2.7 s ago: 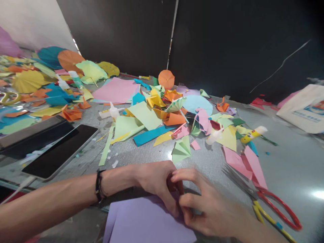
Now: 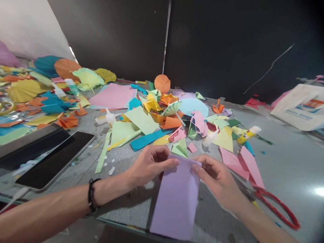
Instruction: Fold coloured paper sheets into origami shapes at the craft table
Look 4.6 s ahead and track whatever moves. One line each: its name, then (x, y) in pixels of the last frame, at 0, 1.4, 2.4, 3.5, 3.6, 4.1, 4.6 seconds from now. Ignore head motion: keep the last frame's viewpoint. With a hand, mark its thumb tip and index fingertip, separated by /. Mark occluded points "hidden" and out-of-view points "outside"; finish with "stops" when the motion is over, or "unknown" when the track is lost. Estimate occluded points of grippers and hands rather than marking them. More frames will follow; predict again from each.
purple paper sheet: (177, 198) (184, 194) (185, 195) (188, 162) (190, 159) (181, 165) (183, 180)
left hand: (181, 161)/(169, 166) (179, 162)/(170, 169) (179, 164)/(170, 171) (181, 153)/(180, 171) (178, 153)/(179, 173) (168, 142)/(167, 147) (172, 156)/(173, 156)
right hand: (192, 164)/(194, 173) (197, 161)/(193, 166) (207, 161)/(202, 164) (189, 174)/(190, 148) (194, 167)/(194, 148) (201, 161)/(196, 150) (205, 158)/(203, 166)

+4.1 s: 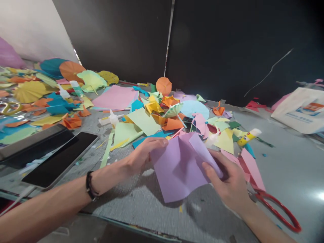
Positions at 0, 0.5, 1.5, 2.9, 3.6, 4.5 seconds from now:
purple paper sheet: (183, 166) (185, 181) (178, 182) (203, 185) (210, 203) (195, 221)
left hand: (171, 143)/(169, 148) (175, 157)/(175, 157) unknown
right hand: (203, 162)/(198, 152) (207, 159)/(204, 167) (195, 192)/(182, 178) (212, 164)/(205, 163) (208, 164)/(207, 172) (188, 181)/(188, 192)

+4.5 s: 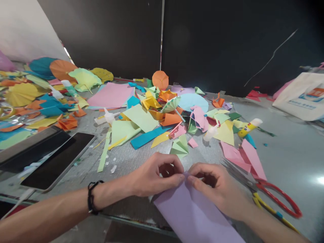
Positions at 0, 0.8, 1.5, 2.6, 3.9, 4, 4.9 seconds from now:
purple paper sheet: (195, 215) (192, 217) (192, 216) (186, 191) (186, 186) (186, 186) (185, 189)
left hand: (185, 178)/(181, 180) (180, 183)/(179, 181) (182, 182)/(179, 180) (175, 156)/(171, 158) (161, 169)/(160, 169) (161, 169)/(161, 167) (168, 180)/(169, 181)
right hand: (187, 176)/(188, 186) (183, 180)/(184, 191) (183, 180)/(183, 189) (189, 167)/(190, 177) (194, 165)/(190, 170) stops

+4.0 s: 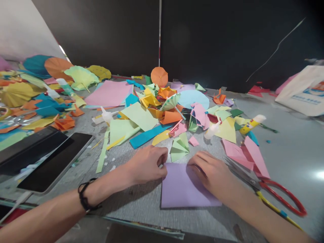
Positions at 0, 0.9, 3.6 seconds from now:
left hand: (161, 169)/(161, 167) (169, 180)/(170, 181) unknown
right hand: (195, 163)/(190, 168) (195, 165)/(191, 168) (207, 180)/(198, 170)

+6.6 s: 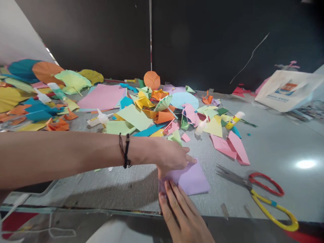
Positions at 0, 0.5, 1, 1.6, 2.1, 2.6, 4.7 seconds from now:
right hand: (156, 238)/(160, 196) outside/(163, 199) outside/(163, 200) outside/(163, 199) outside/(163, 199) outside/(165, 199) (211, 213)/(206, 190)

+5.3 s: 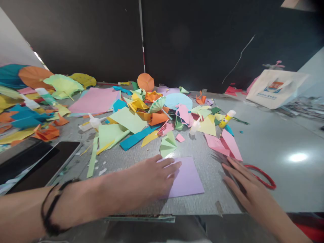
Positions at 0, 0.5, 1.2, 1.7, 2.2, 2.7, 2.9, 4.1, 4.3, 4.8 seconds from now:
left hand: (159, 188)/(176, 182) (165, 185)/(164, 190) (170, 180)/(169, 185) (166, 162)/(166, 167) (164, 154)/(165, 157) (166, 167)/(168, 173) (165, 166)/(166, 172) (166, 168)/(168, 169) (163, 166)/(166, 170) (170, 175)/(169, 179)
right hand: (226, 179)/(222, 166) (183, 167)/(174, 168) (181, 153)/(175, 155) (171, 146)/(164, 148) (180, 141)/(162, 150) (169, 161)/(167, 161) (167, 166)/(167, 167) (169, 159)/(169, 162) (168, 158)/(170, 156) (171, 163)/(173, 164)

